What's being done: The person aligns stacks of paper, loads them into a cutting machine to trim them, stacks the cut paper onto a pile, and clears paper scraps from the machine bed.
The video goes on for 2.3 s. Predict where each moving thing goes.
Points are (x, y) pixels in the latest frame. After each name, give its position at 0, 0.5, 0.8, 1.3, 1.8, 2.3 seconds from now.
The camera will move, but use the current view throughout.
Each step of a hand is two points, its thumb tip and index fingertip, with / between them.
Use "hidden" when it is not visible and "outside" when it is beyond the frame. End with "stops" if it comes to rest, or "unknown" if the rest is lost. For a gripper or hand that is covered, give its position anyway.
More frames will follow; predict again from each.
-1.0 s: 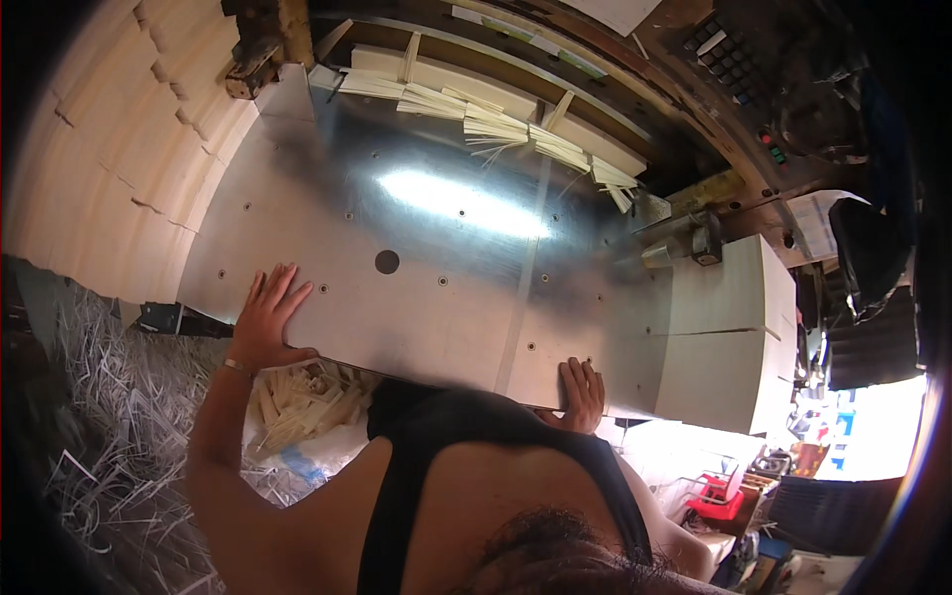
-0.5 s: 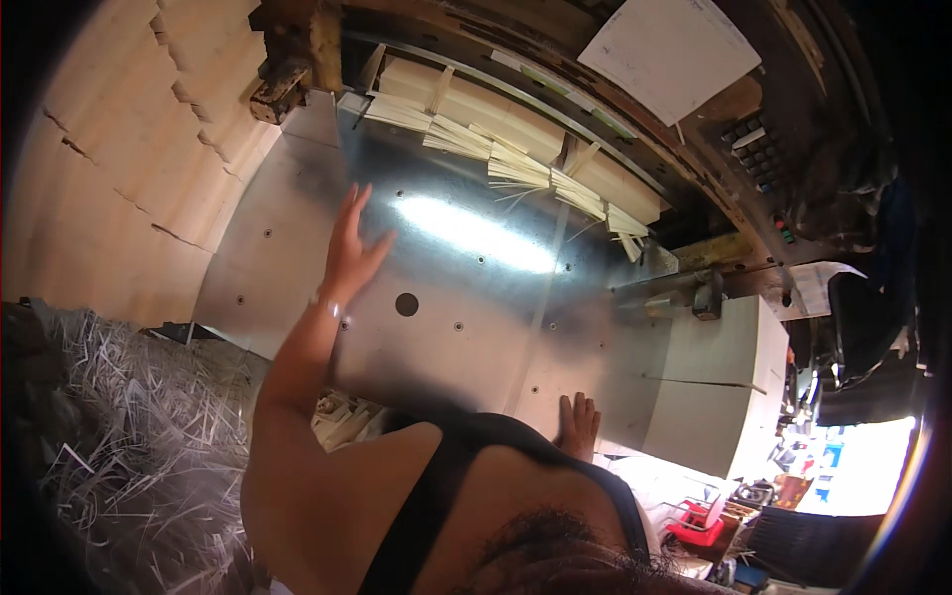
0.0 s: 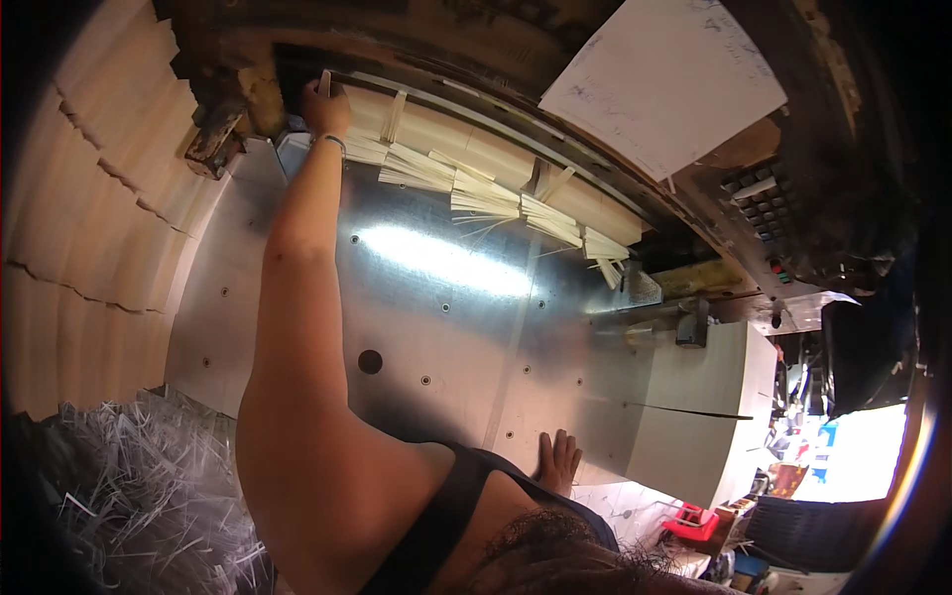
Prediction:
fanned bundle of cream paper trimmings: (364, 150) (359, 150) (352, 163) (398, 266) (392, 258) (392, 258)
left hand: (333, 84)/(309, 84) (347, 147)/(351, 128) (350, 173)/(345, 157) (426, 254)/(420, 199) (403, 140)/(390, 133) (396, 177)/(407, 152)
right hand: (516, 470)/(546, 435) (534, 463)/(546, 438) (526, 464)/(545, 436) (525, 461)/(545, 431) (530, 458)/(545, 430) (534, 459)/(543, 433)

